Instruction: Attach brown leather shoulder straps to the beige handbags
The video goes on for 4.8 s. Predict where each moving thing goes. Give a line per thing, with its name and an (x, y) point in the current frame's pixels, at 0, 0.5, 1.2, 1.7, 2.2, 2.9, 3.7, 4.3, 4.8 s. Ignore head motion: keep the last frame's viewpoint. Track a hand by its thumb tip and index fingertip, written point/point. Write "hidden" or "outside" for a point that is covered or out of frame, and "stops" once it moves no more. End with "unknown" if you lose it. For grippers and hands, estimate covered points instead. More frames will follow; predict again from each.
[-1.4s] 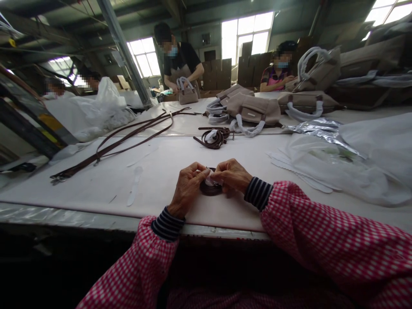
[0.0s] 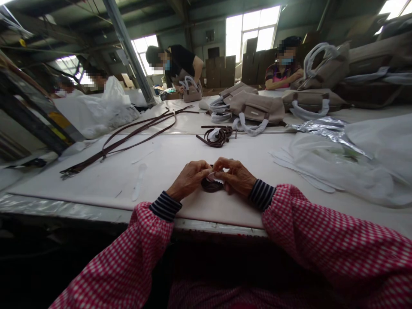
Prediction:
coiled brown leather strap: (212, 181) (212, 183) (210, 181) (210, 174) (208, 174) (208, 171) (208, 168) (216, 176) (209, 168)
white wrapping strip: (214, 178) (216, 179) (212, 177) (208, 172) (210, 172) (217, 169) (214, 165) (222, 174) (217, 167)
left hand: (213, 170)/(212, 175) (213, 167)/(212, 170) (215, 170)/(210, 171) (204, 162)/(206, 164) (208, 182)/(206, 171) (212, 183)/(213, 176) (214, 182)/(217, 182) (215, 191)/(213, 191) (220, 186)/(223, 188)

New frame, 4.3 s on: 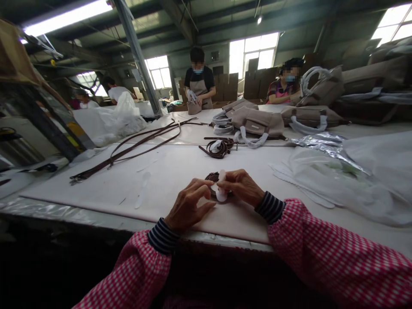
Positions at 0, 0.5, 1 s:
coiled brown leather strap: (216, 186) (210, 179) (214, 178)
white wrapping strip: (221, 185) (218, 178) (216, 177)
left hand: (214, 201)/(212, 202) (220, 197)/(222, 199) (215, 192)/(213, 191)

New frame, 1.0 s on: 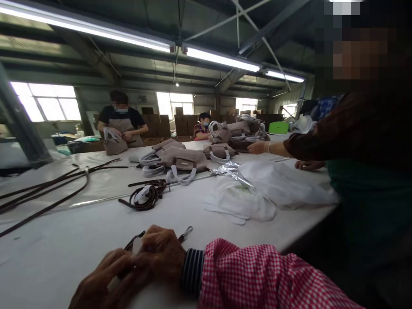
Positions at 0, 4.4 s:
white wrapping strip: (137, 246) (133, 259)
left hand: (137, 271)/(137, 269) outside
right hand: (120, 261)/(137, 263) (137, 270)/(144, 265)

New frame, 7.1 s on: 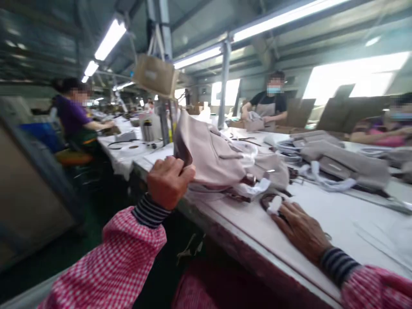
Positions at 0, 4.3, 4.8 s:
coiled brown leather strap: (270, 204) (312, 204) (312, 204)
right hand: (276, 216)/(279, 219) outside outside

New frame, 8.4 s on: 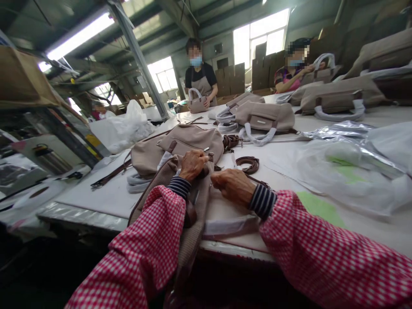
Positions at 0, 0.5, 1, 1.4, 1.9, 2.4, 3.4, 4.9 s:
beige handbag with wrapped handles: (187, 206) (191, 213) (177, 210) (188, 208) (185, 214) (184, 209) (192, 218) (190, 233)
left hand: (207, 157)/(205, 162) (211, 170)/(220, 164) (199, 200)/(207, 204) (187, 185)/(190, 194) (208, 202)/(200, 202) (196, 195)/(197, 196) unknown
right hand: (221, 189)/(217, 190) (220, 221)/(223, 222) (223, 207)/(209, 203) (222, 221)/(221, 220) (222, 204)/(220, 208) (205, 184)/(207, 185) (215, 183)/(215, 184) (215, 214)/(213, 217)

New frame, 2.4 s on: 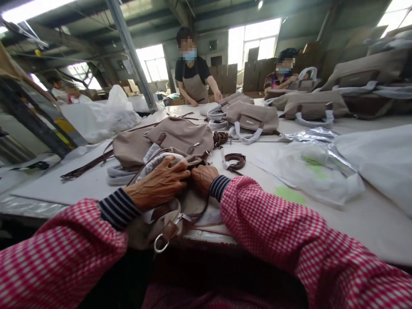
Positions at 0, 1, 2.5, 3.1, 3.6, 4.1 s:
beige handbag with wrapped handles: (171, 202) (179, 211) (177, 224) (176, 211) (175, 214) (174, 217)
right hand: (194, 177)/(195, 179) (203, 177)/(204, 179) (202, 205)/(201, 209) (204, 207)/(200, 202) (300, 210)/(299, 205) (308, 195)/(303, 198)

